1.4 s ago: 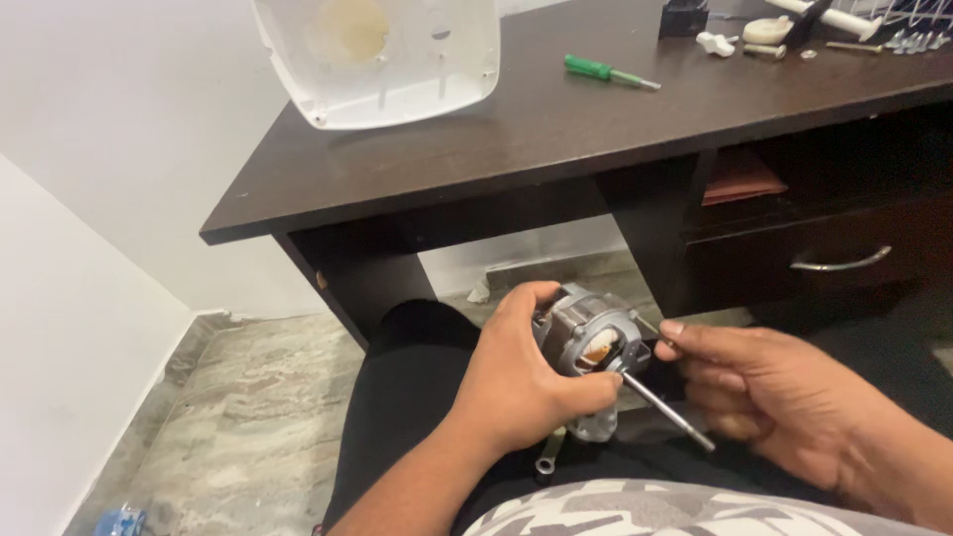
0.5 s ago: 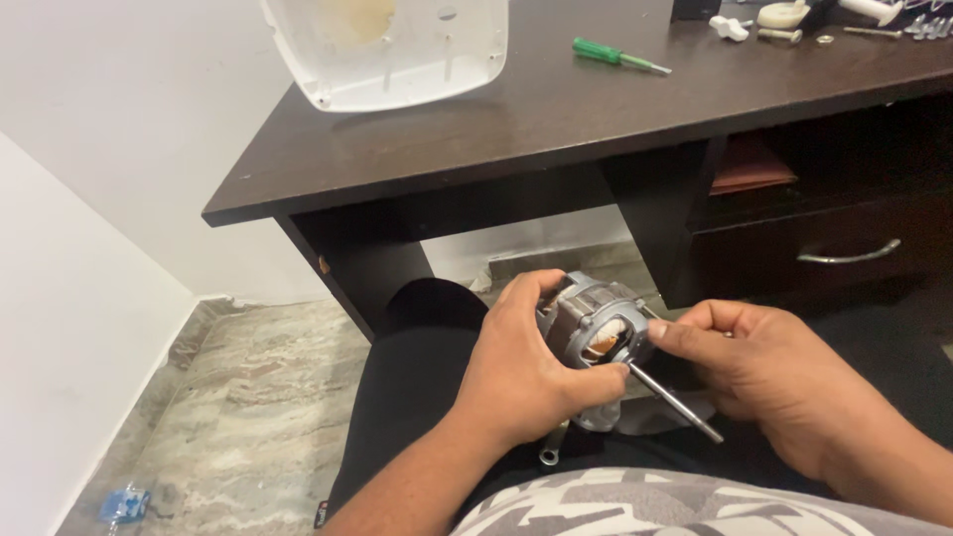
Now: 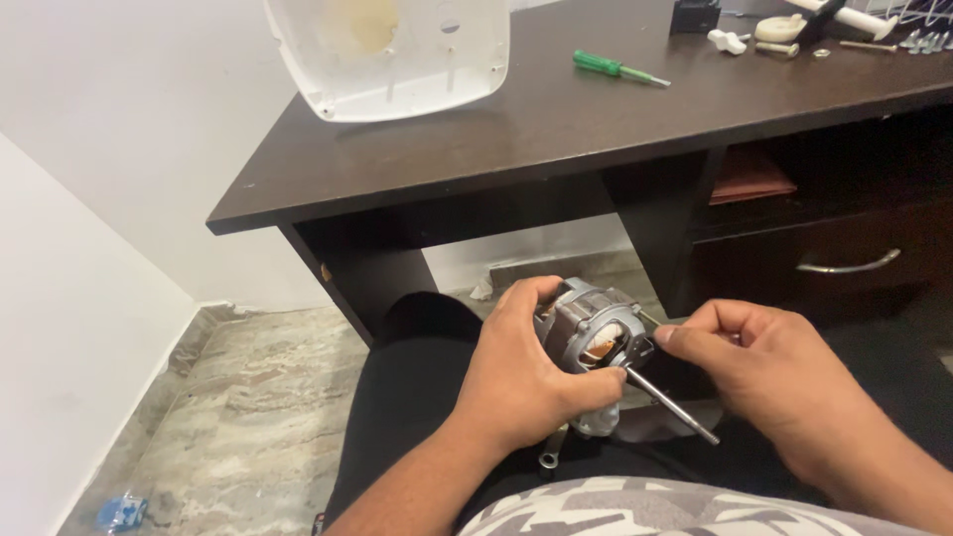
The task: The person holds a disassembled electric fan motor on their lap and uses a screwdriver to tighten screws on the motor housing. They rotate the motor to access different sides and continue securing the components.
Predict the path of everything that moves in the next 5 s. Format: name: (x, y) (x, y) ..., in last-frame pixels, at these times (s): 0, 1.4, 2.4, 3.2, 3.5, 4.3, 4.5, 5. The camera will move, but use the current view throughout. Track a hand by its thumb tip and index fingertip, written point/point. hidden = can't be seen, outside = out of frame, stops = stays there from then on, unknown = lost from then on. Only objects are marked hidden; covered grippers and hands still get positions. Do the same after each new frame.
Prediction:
gray fan motor with white bracket and wires: (596, 331) (593, 322) (592, 324) (565, 308) (551, 292) (561, 288) (565, 277) (609, 278)
long metal bolt: (651, 319) (650, 311) (658, 319) hidden hidden (696, 60) (721, 68) (721, 68)
left hand: (614, 383)/(552, 287) (618, 374)/(552, 285) (616, 374)/(549, 285) (589, 338)/(530, 279) (527, 286)/(555, 273) (515, 270)/(575, 262) (516, 254)/(581, 252) (575, 246)/(618, 262)
right hand: (664, 327)/(684, 366) (672, 308)/(681, 358) (668, 345)/(686, 340) (672, 324)/(699, 347) (734, 214)/(744, 213) (741, 68)/(748, 83) (657, 257)/(626, 250) (686, 251)/(618, 335)

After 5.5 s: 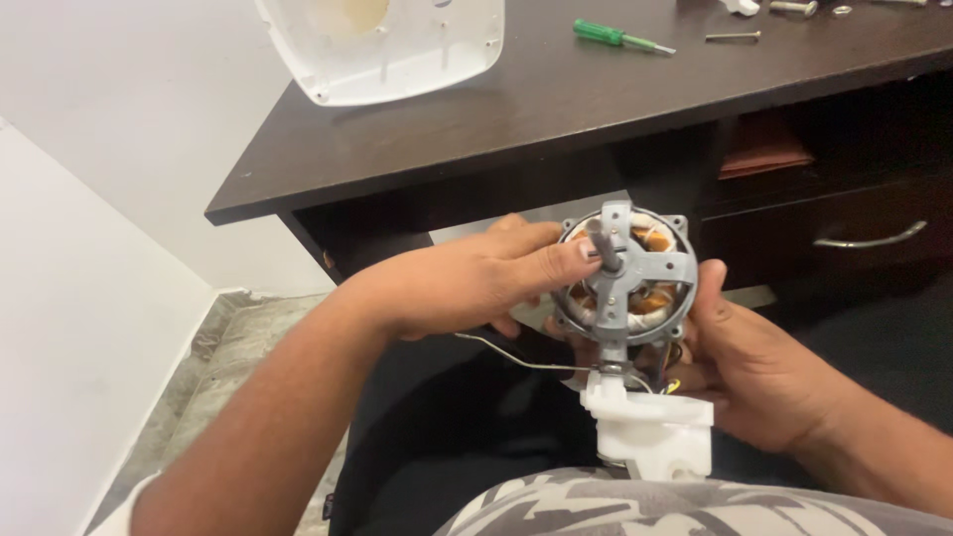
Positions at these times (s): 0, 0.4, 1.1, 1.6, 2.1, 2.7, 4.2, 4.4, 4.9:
gray fan motor with white bracket and wires: (624, 274) (623, 270) (669, 242) (627, 235) (608, 289) (632, 316) (645, 324) stops
left hand: (596, 247)/(587, 251) (567, 239)/(524, 237) (690, 309)/(615, 178) (671, 297)/(619, 235) (610, 279)/(616, 288) (640, 305)/(638, 313) (676, 343)/(658, 351) (672, 336)/(659, 344) (677, 348)/(664, 353)
right hand: (708, 263)/(607, 322) (697, 237)/(584, 289) (703, 232)/(667, 290) (672, 226)/(670, 251) (766, 236)/(753, 246) (655, 241)/(649, 215) (681, 290)/(679, 289) (671, 293)/(670, 279) (669, 297)/(681, 288)

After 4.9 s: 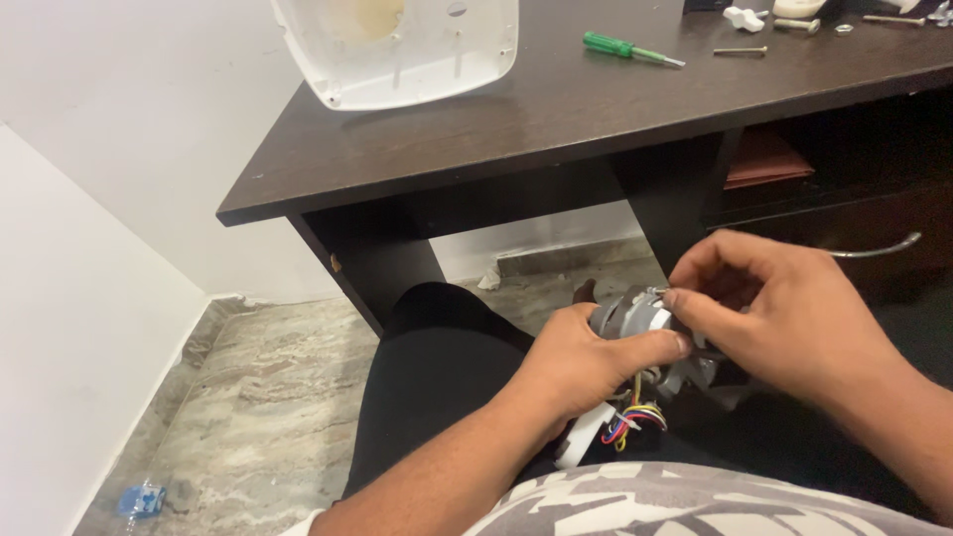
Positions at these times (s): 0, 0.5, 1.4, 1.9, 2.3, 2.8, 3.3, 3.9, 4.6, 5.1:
gray fan motor with white bracket and wires: (640, 326) (640, 328) (631, 324) (629, 323) (653, 323) (644, 317) (651, 330) (648, 326) (689, 97) (622, 34)
green-handled screwdriver: (631, 51) (631, 51) (631, 51) (631, 51) (631, 51) (612, 52) (702, 193) (681, 217) outside outside
metal housing screw: (660, 293) (659, 296) (654, 296) (645, 293) (629, 270) (609, 266) (621, 280) (623, 275) (649, 115) outside
left hand: (680, 351)/(666, 356) (687, 360)/(655, 366) (673, 349)/(645, 362) (669, 350)/(639, 361) (637, 304)/(649, 340) (631, 292)/(653, 322) (648, 299)/(651, 340) (644, 303)/(646, 336) (692, 96)/(616, 103) (664, 11)/outside
right hand: (670, 301)/(682, 291) (673, 302)/(681, 290) (655, 306)/(668, 284) (663, 302)/(672, 291) (690, 28)/(688, 22) (621, 53)/(635, 46) (720, 181)/(721, 138) (692, 216)/(705, 167) (902, 69)/(900, 56) outside

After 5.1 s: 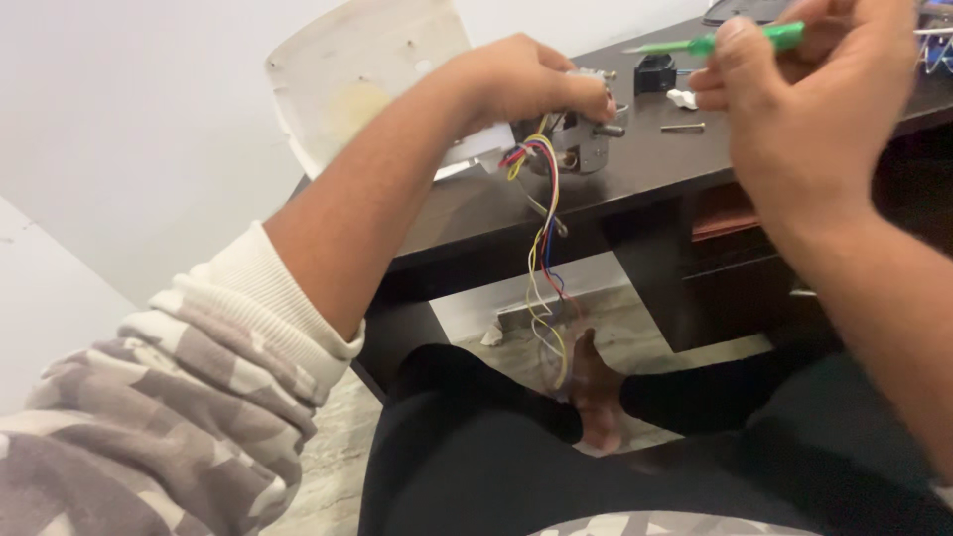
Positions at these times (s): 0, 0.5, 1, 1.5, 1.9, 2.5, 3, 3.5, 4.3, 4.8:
green-handled screwdriver: (712, 43) (692, 104) (687, 79) (678, 52) (670, 52) (676, 60) (673, 63) (672, 68) (681, 74) (674, 81)
left hand: (599, 115)/(579, 100) (590, 124)/(557, 101) (603, 115)/(606, 74) stops
right hand: (760, 42)/(770, 24) (690, 98)/(700, 100) (682, 78)/(693, 71) (672, 44)/(682, 42) (667, 53)/(675, 49) (665, 57)/(678, 55) (670, 59)/(681, 61) (666, 68)/(693, 57) (672, 69)/(699, 81) (672, 76)/(700, 103)

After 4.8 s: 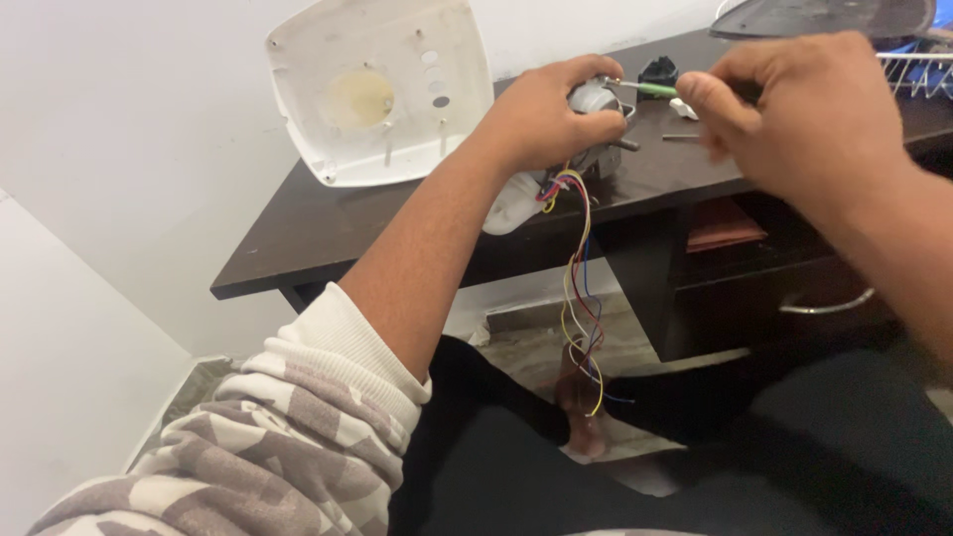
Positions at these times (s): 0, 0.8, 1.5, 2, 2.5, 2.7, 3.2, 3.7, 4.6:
left hand: (610, 132)/(614, 78) (610, 131)/(592, 57) (613, 132)/(600, 83) (616, 127)/(589, 64) (618, 131)/(598, 78) (615, 132)/(596, 82) (619, 135)/(598, 81) stops
right hand: (689, 86)/(713, 116) (726, 63)/(717, 72) (670, 94)/(689, 70) (686, 95)/(701, 62) (673, 100)/(696, 94) (669, 91)/(691, 78) (677, 85)/(700, 60) (681, 86)/(702, 66) (673, 72)/(691, 91)

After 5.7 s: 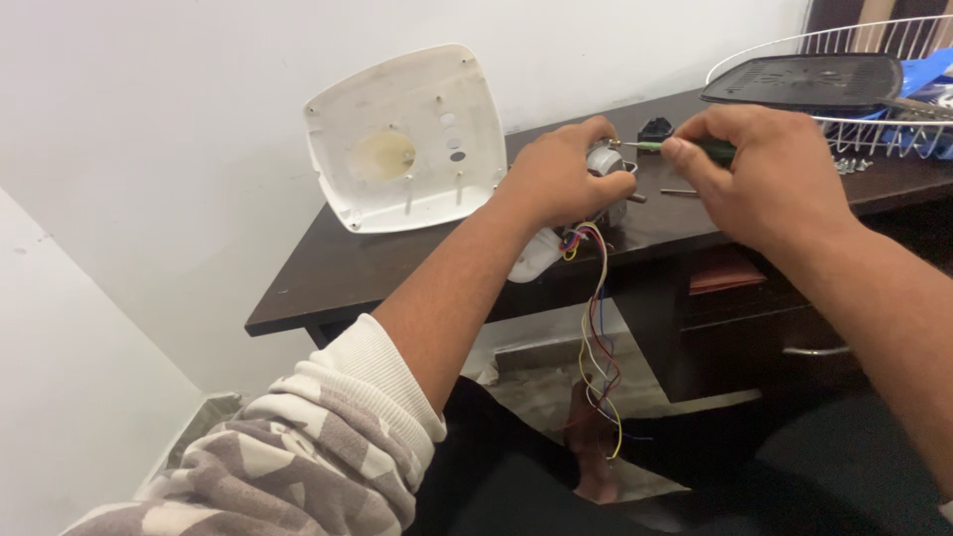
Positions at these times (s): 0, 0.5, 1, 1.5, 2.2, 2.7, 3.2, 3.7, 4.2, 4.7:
green-handled screwdriver: (686, 149) (686, 161) (665, 158) (677, 155) (677, 151) (680, 150) (683, 149) (643, 153) (670, 158) (680, 162)
right hand: (669, 147)/(685, 146) (668, 160)/(682, 161) (662, 168)/(678, 176) (677, 143)/(681, 166) (669, 128)/(673, 152) (675, 150)/(676, 151) (670, 157)/(686, 141) (664, 161)/(678, 160) (671, 153)/(680, 164) (678, 176)/(693, 147)

